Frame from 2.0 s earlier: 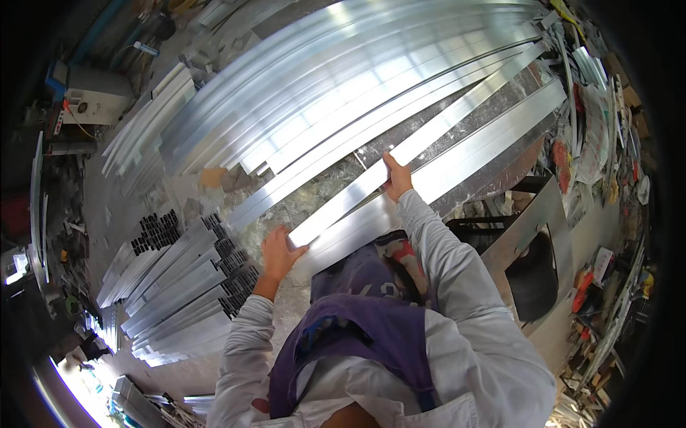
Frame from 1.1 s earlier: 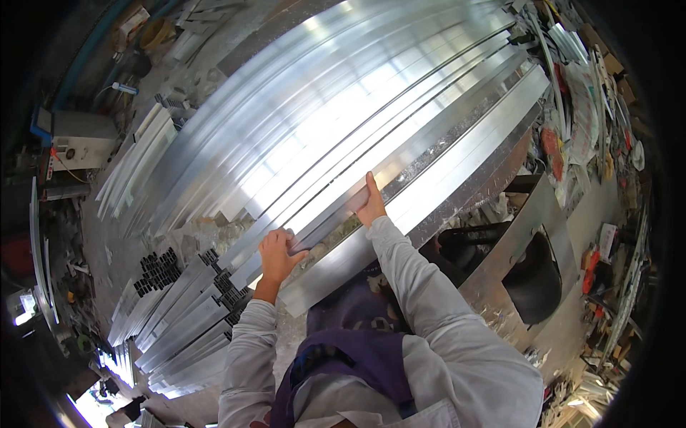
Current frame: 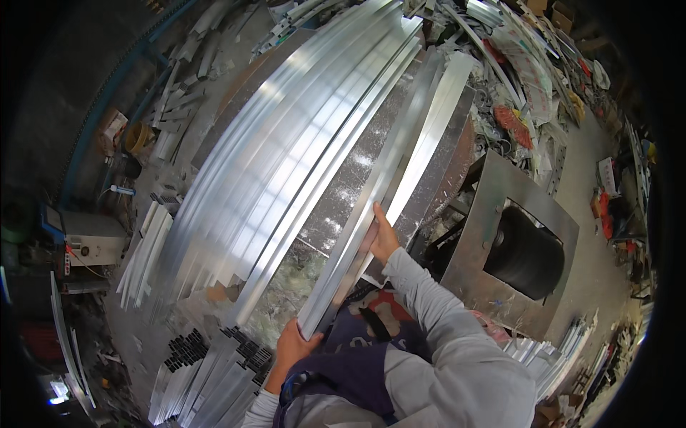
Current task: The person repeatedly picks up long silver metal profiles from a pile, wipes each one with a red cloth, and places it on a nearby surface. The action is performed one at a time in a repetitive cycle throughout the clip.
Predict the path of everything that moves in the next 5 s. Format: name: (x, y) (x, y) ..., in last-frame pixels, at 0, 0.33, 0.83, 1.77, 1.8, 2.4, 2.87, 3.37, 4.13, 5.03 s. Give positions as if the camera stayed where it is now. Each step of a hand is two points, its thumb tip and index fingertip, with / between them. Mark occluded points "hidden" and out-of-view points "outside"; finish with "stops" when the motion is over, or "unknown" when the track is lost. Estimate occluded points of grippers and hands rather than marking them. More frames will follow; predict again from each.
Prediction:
pair of long silver metal profiles: (375, 195) (366, 229) (383, 284) (491, 325) (492, 326) (492, 345) (413, 419) outside (439, 348) outside
left hand: (321, 336)/(299, 322) (295, 369)/(293, 361) (314, 400)/(303, 391) (387, 424)/(380, 414) (390, 427)/(384, 417) outside/(404, 418) outside outside (442, 383)/(430, 371) outside
right hand: (377, 204)/(360, 206) (361, 253)/(340, 251) (382, 305)/(366, 294) (472, 343)/(465, 334) (473, 344)/(467, 334) (479, 345)/(498, 322) (435, 403)/(425, 402) (385, 419)/(383, 417) (484, 307)/(480, 295) (361, 415)/(347, 413)

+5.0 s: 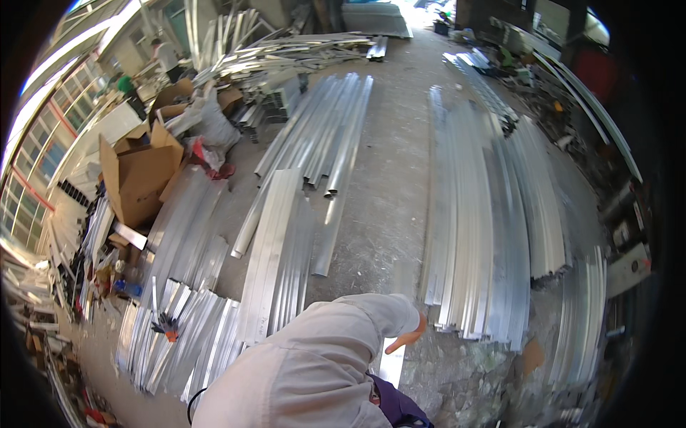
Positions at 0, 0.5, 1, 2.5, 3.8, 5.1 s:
pair of long silver metal profiles: (392, 362) outside outside outside outside outside
left hand: (383, 354)/(394, 337) outside outside outside (421, 362)/(424, 353) outside
right hand: (405, 407)/(421, 403) outside outside outside outside outside

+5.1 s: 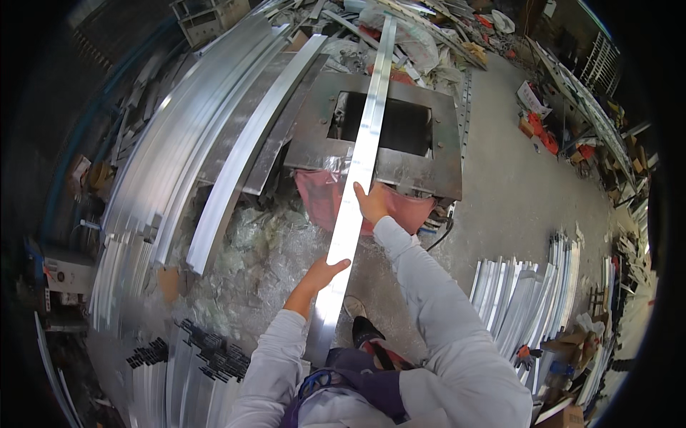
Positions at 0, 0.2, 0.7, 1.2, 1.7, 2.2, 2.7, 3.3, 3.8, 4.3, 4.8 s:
pair of long silver metal profiles: (354, 203) (337, 236) (333, 333) (334, 288) (354, 213) (338, 315) (338, 314) (367, 190) (341, 244) (330, 330) (362, 219)
left hand: (347, 266)/(341, 260) (329, 308)/(321, 299) outside/(305, 426) (314, 405)/(311, 392) (347, 299)/(336, 287) (305, 426)/(303, 419) (313, 415)/(308, 409) (373, 200)/(362, 205) (321, 357)/(307, 351) (306, 422)/(306, 417) (355, 272)/(349, 269)
right hand: (353, 184)/(364, 176) (351, 234)/(334, 215) (316, 394)/(308, 394) (335, 311)/(319, 306) (364, 217)/(348, 205) (320, 365)/(317, 365) (327, 354)/(314, 350) (404, 324)/(405, 306) (339, 269)/(351, 260) (341, 334)/(320, 332) (374, 258)/(364, 257)

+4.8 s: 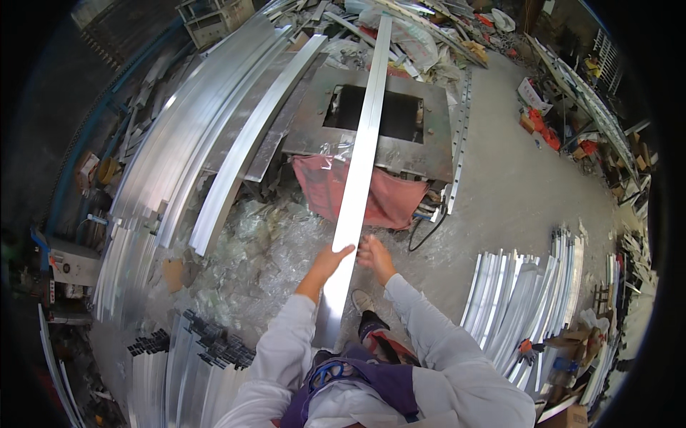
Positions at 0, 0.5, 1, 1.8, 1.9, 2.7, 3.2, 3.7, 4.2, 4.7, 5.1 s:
pair of long silver metal profiles: (356, 198) (343, 208) (333, 305) (351, 202) (361, 174) (332, 260) (337, 283) (351, 200) (327, 335) (320, 388) (350, 221)
left hand: (348, 248)/(344, 247) (328, 290)/(320, 282) (301, 418)/(300, 413) (343, 261)/(332, 261) (347, 223)/(338, 227) (313, 367)/(296, 361) (309, 396)/(302, 386) (354, 266)/(345, 263) (322, 394)/(316, 382) outside/(308, 427) (341, 290)/(332, 295)
right hand: (368, 236)/(359, 237) (358, 225)/(350, 201) (317, 355)/(307, 353) (371, 285)/(370, 262) (381, 290)/(381, 268) (318, 280)/(338, 268) (330, 303)/(327, 299) (369, 182)/(364, 162) (334, 296)/(330, 294) (321, 361)/(317, 359) (366, 255)/(358, 234)

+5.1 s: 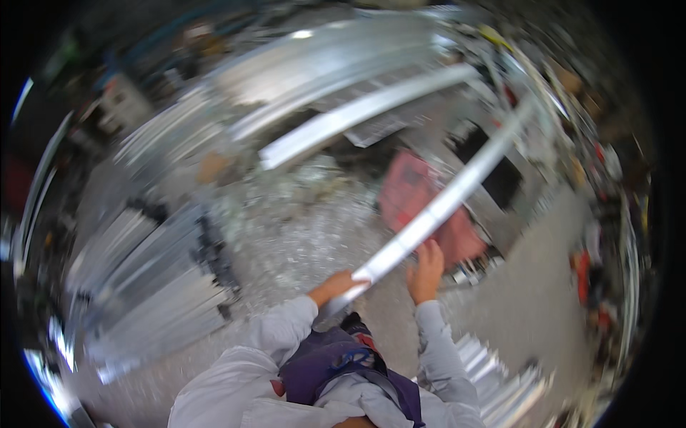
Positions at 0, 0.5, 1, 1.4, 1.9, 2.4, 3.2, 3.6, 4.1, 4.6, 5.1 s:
pair of long silver metal profiles: (416, 233) (432, 209) (383, 258) (352, 287) (430, 222) (422, 233) (374, 264) (439, 218) (431, 223) (361, 283) (425, 230)
left hand: (370, 282)/(353, 281) (424, 230)/(409, 232) (275, 344)/(274, 341) (243, 343)/(248, 350) (371, 276)/(356, 265) (353, 299)/(352, 281) (287, 344)/(287, 327) (404, 260)/(401, 247) (375, 276)/(371, 260) (244, 363)/(244, 353) (359, 291)/(356, 278)
right hand: (412, 269)/(421, 248) (398, 321)/(411, 312) (359, 266)/(372, 269) (336, 303)/(331, 293) (436, 223)/(433, 223) (421, 230)/(421, 234) (362, 281)/(366, 282) (432, 227)/(432, 233) (402, 246)/(406, 250) (321, 318)/(329, 312) (398, 258)/(403, 262)

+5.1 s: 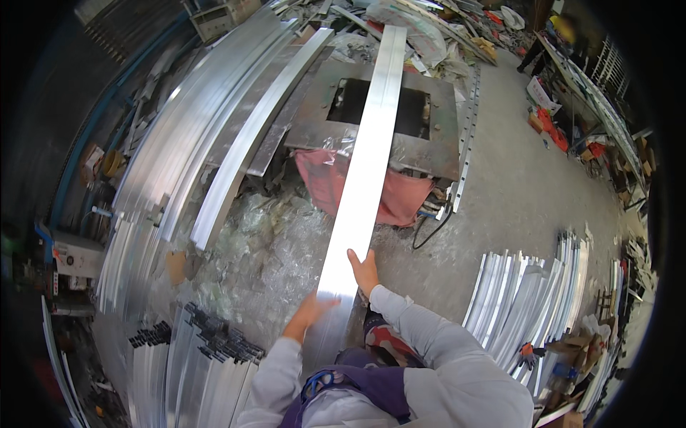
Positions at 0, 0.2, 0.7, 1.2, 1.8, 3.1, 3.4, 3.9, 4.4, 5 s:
pair of long silver metal profiles: (358, 209) (365, 170) (362, 163) (341, 283) (353, 235) (300, 286) (214, 347) (323, 342) (357, 232) (358, 211)
left hand: (338, 301)/(330, 291) (361, 207)/(356, 199) (355, 205)/(349, 198) (311, 392)/(310, 381) (337, 355)/(315, 323) (285, 377)/(261, 362) outside/(238, 415) (236, 415)/(222, 391) (323, 363)/(315, 358) (335, 333)/(326, 328)
right hand: (350, 251)/(359, 249) (364, 196)/(371, 198) (358, 193)/(363, 194) (328, 333)/(322, 331) (349, 264)/(347, 260) (292, 307)/(290, 280) (240, 378)/(228, 337) (305, 380)/(283, 371) (352, 254)/(339, 250) (354, 220)/(348, 217)

